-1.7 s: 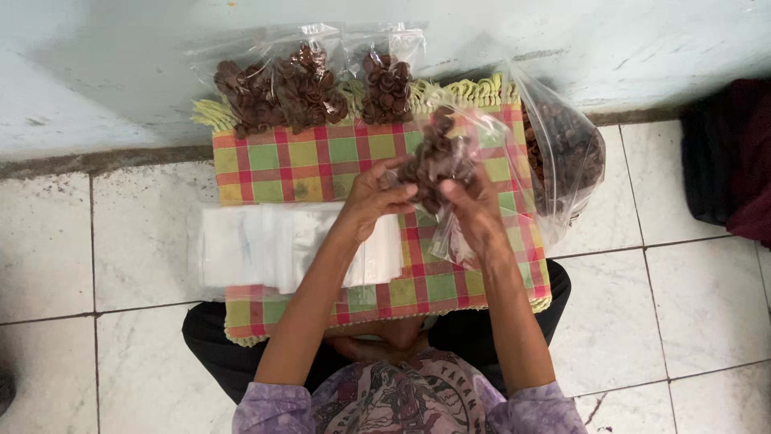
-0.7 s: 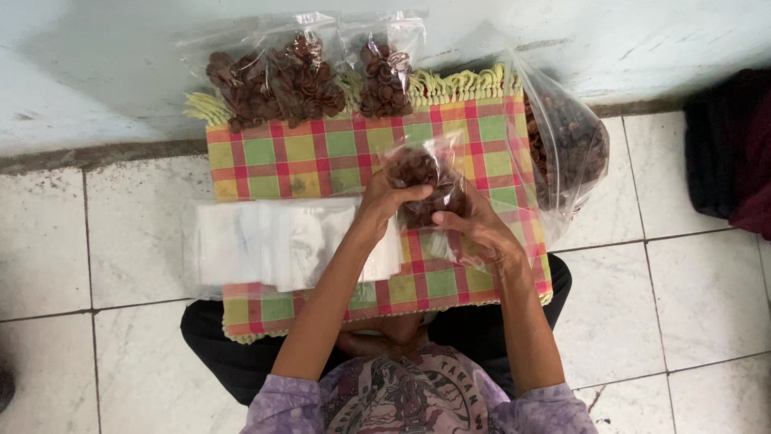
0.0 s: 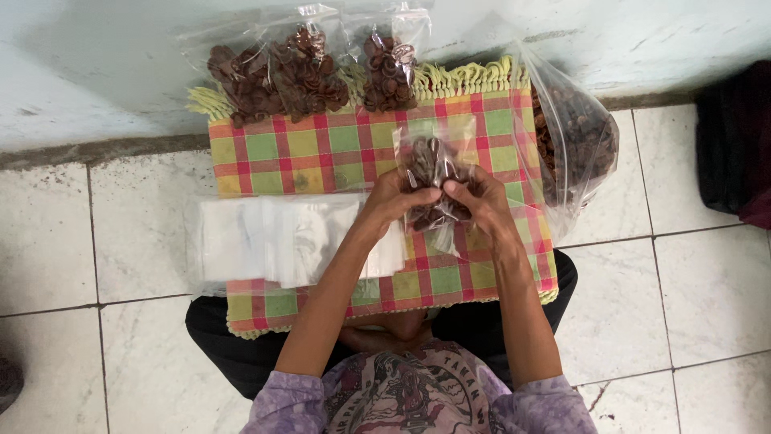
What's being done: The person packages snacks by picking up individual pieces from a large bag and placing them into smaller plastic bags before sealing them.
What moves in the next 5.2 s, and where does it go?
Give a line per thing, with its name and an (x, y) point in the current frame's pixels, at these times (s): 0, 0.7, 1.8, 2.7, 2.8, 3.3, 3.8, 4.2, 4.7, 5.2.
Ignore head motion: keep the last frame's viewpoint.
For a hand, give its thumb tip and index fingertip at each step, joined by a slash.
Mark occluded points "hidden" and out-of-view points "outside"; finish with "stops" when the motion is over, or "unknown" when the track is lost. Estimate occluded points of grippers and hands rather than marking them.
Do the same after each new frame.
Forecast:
small zip bag filled with brown snacks: (435, 178) (440, 185) (432, 211) (428, 207) (428, 207) (427, 206) (427, 207) (429, 197) (433, 204) (399, 158)
left hand: (442, 196)/(433, 175) (439, 188)/(429, 157) (431, 165)/(429, 165) (421, 161)/(417, 160) (421, 159)/(417, 160) (415, 160)/(416, 162) (417, 160)/(417, 164) (426, 165)/(422, 154) (428, 178)/(422, 173) (385, 134)/(387, 128)
right hand: (445, 185)/(450, 172) (441, 188)/(451, 170) (433, 168)/(433, 163) (442, 161)/(442, 160) (442, 159)/(442, 160) (449, 160)/(447, 163) (428, 160)/(430, 161) (450, 154)/(450, 152) (450, 175)/(452, 166) (434, 153)/(439, 129)

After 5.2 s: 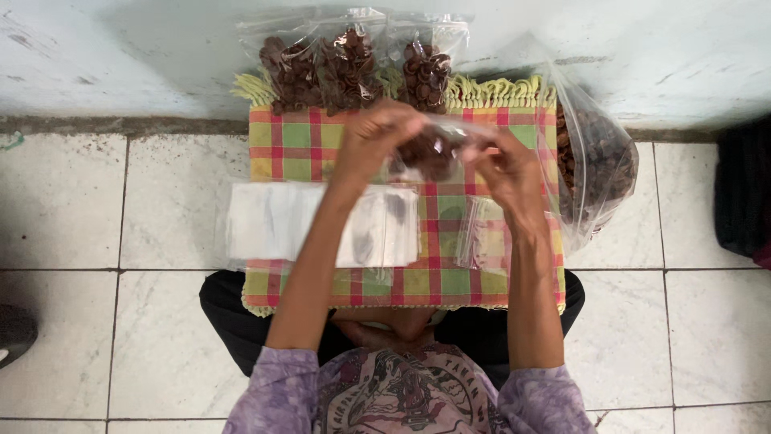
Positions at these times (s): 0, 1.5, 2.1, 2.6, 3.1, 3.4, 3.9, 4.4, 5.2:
small zip bag filled with brown snacks: (429, 149) (290, 93) stops
empty clear zip bag: (504, 237) (504, 237) (504, 237) (507, 233) (512, 217) (524, 224) (522, 222) (516, 221) (506, 218)
empty clear zip bag: hidden hidden hidden (490, 235) (475, 229) (469, 227) (474, 223) stops
left hand: (418, 126)/(421, 121) (283, 122)/(237, 103) (466, 195)/(480, 176) (468, 190)/(462, 186) (443, 210)/(451, 183) (441, 224)/(455, 184) (477, 220)/(471, 207) (478, 220)/(470, 208) (461, 250)/(478, 233)
right hand: (460, 151)/(468, 129) (350, 127)/(354, 102) (488, 177)/(495, 160) (439, 235)/(470, 203) (479, 217)/(467, 218) (498, 219)/(492, 216) (495, 216)/(483, 210) (482, 221)/(478, 213) (474, 222)/(475, 212)

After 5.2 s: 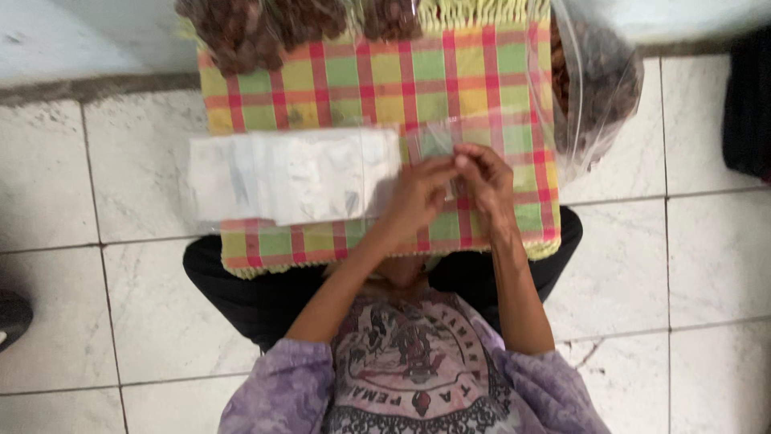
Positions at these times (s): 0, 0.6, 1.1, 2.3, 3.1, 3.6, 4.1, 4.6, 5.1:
empty clear zip bag: (492, 147) (489, 142) (508, 143) (526, 145) (507, 84) (488, 90) stops
left hand: (447, 190)/(464, 170) (432, 270)/(432, 274) (469, 273)/(474, 277) (547, 76)/(561, 55) (467, 89)/(472, 85) (452, 99)/(449, 93) (452, 95)/(449, 88) (456, 97)/(451, 89) (450, 100)/(449, 93)
right hand: (460, 158)/(461, 147) (478, 147)/(475, 142) (510, 150)/(508, 143) (504, 147)/(512, 134) (481, 99)/(485, 85) (442, 107)/(459, 86) (455, 103)/(461, 88) (457, 103)/(458, 96) (445, 103)/(454, 91)

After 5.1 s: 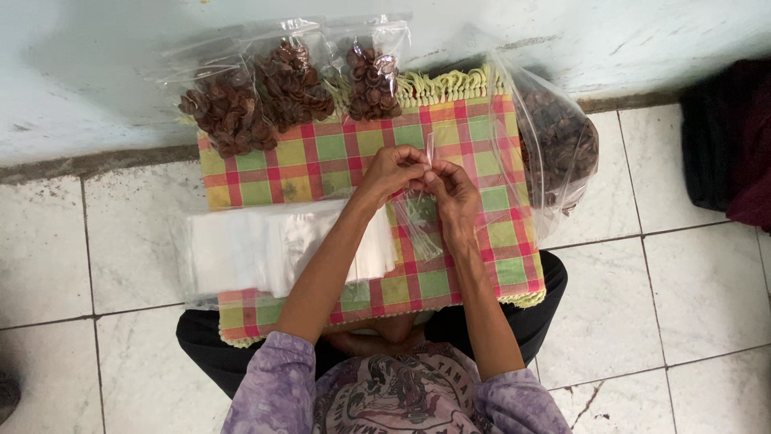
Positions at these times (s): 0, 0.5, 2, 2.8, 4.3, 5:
right hand: (425, 173)/(432, 161) (436, 170)/(432, 169) (408, 181)/(420, 169) (429, 168)/(427, 164) (441, 171)/(441, 158) (442, 156)/(453, 119)

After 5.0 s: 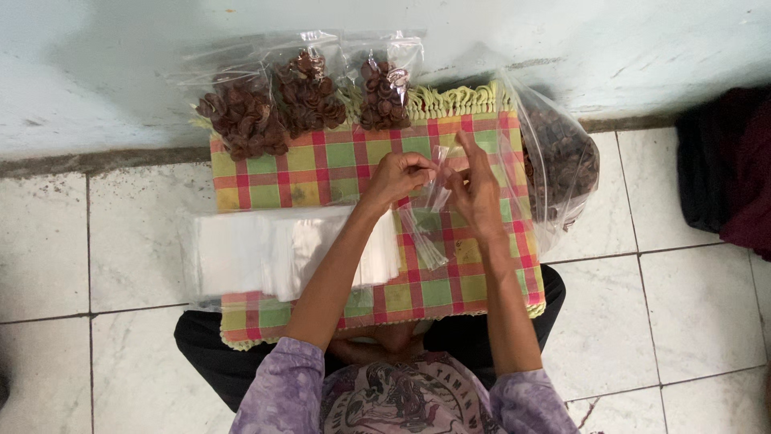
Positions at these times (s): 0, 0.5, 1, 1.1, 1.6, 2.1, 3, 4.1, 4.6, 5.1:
empty clear zip bag: (460, 178) (477, 188) (479, 219) (477, 223) (485, 228) (487, 222) (479, 175) (459, 178) (446, 170) (438, 163)
left hand: (435, 177)/(439, 167) (461, 172)/(474, 163) (471, 226)/(485, 213) (471, 233)/(485, 223) (471, 238)/(481, 230) (472, 231)/(477, 237) (467, 200)/(467, 196) (471, 201)/(471, 209) (468, 199)/(470, 210) (461, 198)/(453, 200)
right hand: (450, 167)/(462, 131) (460, 185)/(461, 173) (483, 243)/(464, 221) (483, 249)/(467, 224) (481, 254)/(484, 228) (470, 241)/(486, 220) (475, 205)/(477, 197) (484, 201)/(474, 211) (478, 203)/(472, 201) (465, 197)/(460, 197)

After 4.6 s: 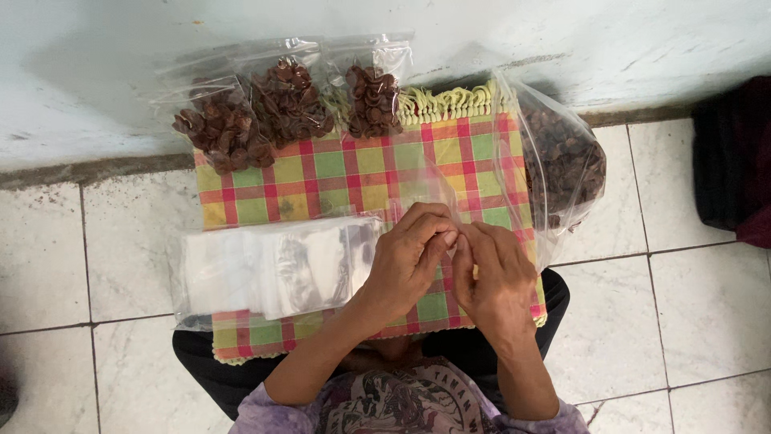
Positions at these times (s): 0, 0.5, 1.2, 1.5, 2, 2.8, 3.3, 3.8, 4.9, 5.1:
empty clear zip bag: (429, 198) (423, 186) (448, 200) (451, 201) (453, 194) (451, 203) (432, 216) (442, 211) (441, 197) (435, 195)
left hand: (452, 230)/(455, 241) (448, 224)/(440, 223) (433, 227)/(432, 233) (424, 224)/(427, 226) (439, 219)/(434, 233) (423, 233)/(417, 188) (416, 219)/(420, 192) (444, 239)/(453, 220) (438, 249)/(442, 245) (443, 245)/(446, 239)
right hand: (465, 233)/(458, 230) (452, 222)/(448, 221) (443, 236)/(442, 238) (441, 231)/(441, 229) (450, 221)/(450, 219) (479, 220)/(479, 211) (446, 259)/(441, 234) (439, 276)/(451, 217) (460, 209)/(418, 205) (462, 204)/(426, 186)

